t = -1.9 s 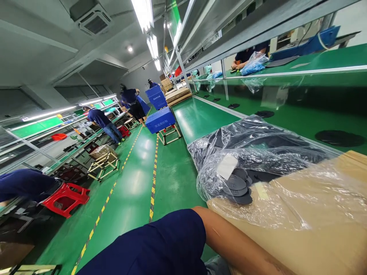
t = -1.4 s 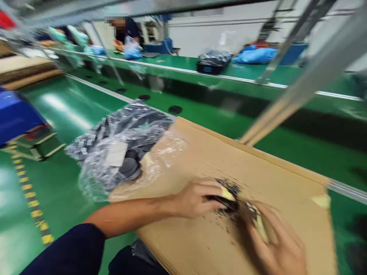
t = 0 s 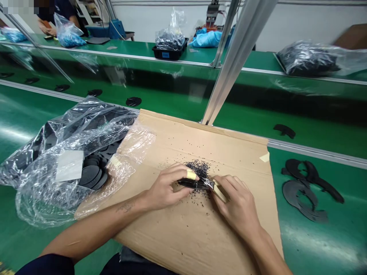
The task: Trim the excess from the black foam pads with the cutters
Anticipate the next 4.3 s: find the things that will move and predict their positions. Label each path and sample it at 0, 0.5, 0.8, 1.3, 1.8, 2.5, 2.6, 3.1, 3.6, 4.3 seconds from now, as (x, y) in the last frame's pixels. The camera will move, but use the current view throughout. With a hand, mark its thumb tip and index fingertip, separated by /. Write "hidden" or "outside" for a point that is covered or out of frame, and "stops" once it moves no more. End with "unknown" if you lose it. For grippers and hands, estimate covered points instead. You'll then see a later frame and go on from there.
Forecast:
cutters with yellow taped handles: (213, 188) (213, 189) (222, 188) (220, 202) (216, 211) (225, 196) (224, 196) (233, 195) (213, 194) (213, 197)
black layered foam pad: (190, 183) (189, 184) (191, 183) (194, 193) (189, 208) (194, 187) (195, 188) (198, 191) (200, 197) (200, 201)
left hand: (193, 184)/(199, 179) (193, 187)/(201, 181) (192, 184)/(198, 181) (197, 198)/(204, 193) (200, 201)/(198, 200) (196, 189)/(199, 182) (195, 189)/(199, 184) (187, 183)/(202, 184) (190, 189)/(201, 187) (192, 190)/(201, 191)
right hand: (216, 184)/(211, 179) (217, 184)/(212, 179) (217, 183)/(213, 180) (206, 196)/(207, 197) (204, 202)/(204, 206) (213, 189)/(212, 184) (214, 190)/(212, 186) (219, 188)/(216, 185) (216, 189)/(208, 186) (216, 188)/(209, 187)

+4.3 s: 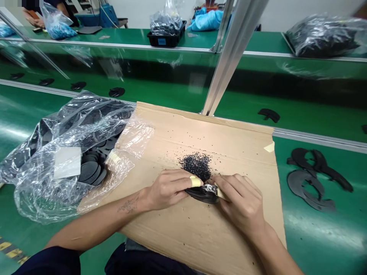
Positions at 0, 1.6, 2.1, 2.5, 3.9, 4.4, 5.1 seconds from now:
cutters with yellow taped handles: (214, 190) (221, 195) (213, 195) (198, 196) (232, 186) (231, 183) (225, 187)
black layered foam pad: (201, 194) (196, 191) (183, 102) (170, 102) stops
curved black foam piece: (269, 115) (269, 115) (269, 115) (269, 115) (204, 170) (198, 182) (199, 199)
oval black foam pad: hidden hidden hidden hidden hidden (175, 156) (198, 182)
left hand: (192, 184)/(202, 184) (198, 189)/(199, 183) (183, 98)/(183, 100) (221, 120)/(211, 126) (118, 129)/(124, 131) (163, 153)/(165, 152) (196, 177)/(203, 165)
right hand: (217, 182)/(211, 180) (218, 187)/(214, 185) (211, 188)/(208, 185) (201, 198)/(202, 190) (223, 177)/(220, 173) (216, 177)/(214, 177) (212, 182)/(211, 184)

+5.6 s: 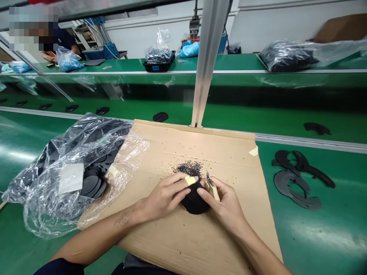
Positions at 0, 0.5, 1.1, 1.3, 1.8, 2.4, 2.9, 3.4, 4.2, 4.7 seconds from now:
cutters with yellow taped handles: (212, 188) (214, 190) (212, 202) (212, 202) (212, 200) (203, 195) (205, 191) (210, 187) (204, 213) (210, 204)
curved black foam piece: (196, 202) (194, 196) (193, 194) (194, 194) (191, 193) (186, 195) (184, 192) (184, 183) (172, 217) (178, 196)
left hand: (188, 189)/(201, 177) (191, 189)/(196, 172) (190, 196)/(196, 181) (189, 194)/(197, 182) (189, 194)/(194, 183) (188, 195)/(193, 189) (190, 194)/(192, 187) (187, 186)/(191, 179) (189, 207)/(189, 211) (188, 195)/(188, 187)
right hand: (198, 185)/(201, 188) (200, 184)/(201, 186) (200, 194)/(197, 194) (200, 195)/(196, 193) (198, 194)/(197, 193) (203, 189)/(195, 183) (207, 186)/(199, 184) (206, 183)/(200, 180) (190, 211)/(193, 208) (196, 200)/(199, 197)

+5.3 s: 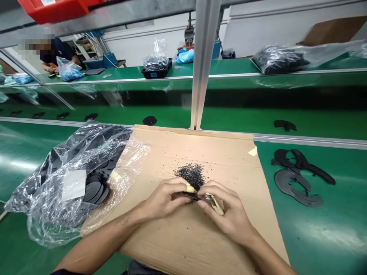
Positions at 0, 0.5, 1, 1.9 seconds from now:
cutters with yellow taped handles: (213, 203) (207, 196) (205, 196) (210, 188)
left hand: (192, 198)/(196, 194) (186, 191)/(195, 188) (188, 194)/(195, 187) (194, 192)/(196, 183)
right hand: (202, 196)/(199, 197) (207, 188)/(199, 185) (207, 187)/(200, 184) (214, 183)/(206, 181)

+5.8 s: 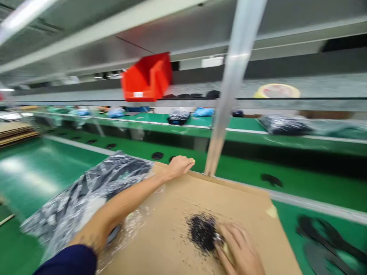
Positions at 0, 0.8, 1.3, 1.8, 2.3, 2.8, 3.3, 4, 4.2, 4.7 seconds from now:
cutters with yellow taped handles: (224, 247) (209, 265) (237, 260) (227, 251) (231, 244) (232, 255) (235, 259) (226, 257) stops
curved black foam piece: (272, 180) (281, 192) (278, 231) (213, 262) (216, 256) (214, 274) (220, 267) (209, 247) (211, 247) (212, 247)
oval black foam pad: hidden hidden hidden hidden hidden (166, 212) (197, 235) (203, 254) (204, 255) (206, 257)
left hand: (194, 165)/(190, 167) (276, 200)/(269, 194) (236, 203)/(227, 201) (199, 232)/(202, 227) (124, 189)/(129, 191) (163, 207)/(165, 205) (197, 233)/(200, 229) (199, 243)/(209, 228) (200, 244)/(209, 228) (202, 249)/(210, 233)
right hand: (222, 245)/(214, 227) (214, 266)/(208, 248) (232, 256)/(231, 238) (216, 242)/(213, 234) (217, 234)/(216, 232) (214, 244)/(211, 245) (216, 249)/(215, 251) (208, 248)/(210, 250) stops

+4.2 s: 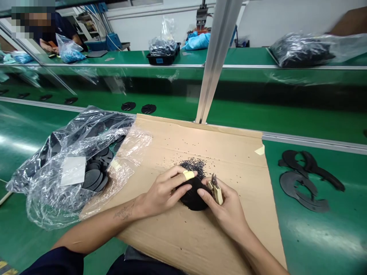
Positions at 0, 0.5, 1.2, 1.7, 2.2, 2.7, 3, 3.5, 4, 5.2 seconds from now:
cutters with yellow taped handles: (216, 189) (217, 189) (219, 192) (216, 199) (212, 199) (215, 198) (215, 200) (215, 199) (217, 191) (206, 193)
curved black foam piece: (195, 199) (196, 197) (195, 191) (191, 190) (191, 192) (188, 194) (183, 206) (187, 194) (185, 186) (185, 192)
left hand: (190, 184)/(200, 169) (192, 186)/(200, 173) (195, 186)/(195, 177) (193, 193)/(199, 179) (191, 194)/(197, 182) (184, 186)/(197, 189) (192, 198)/(196, 199) (189, 193)/(198, 195) (188, 183)/(192, 182) (189, 191)/(198, 185)
right hand: (199, 185)/(201, 186) (199, 185)/(201, 185) (202, 184)/(203, 186) (200, 191)/(199, 192) (200, 191)/(196, 192) (198, 192)/(198, 194) (195, 196)/(196, 196) (198, 194)/(200, 196) (210, 184)/(205, 177) (208, 186)/(199, 180)

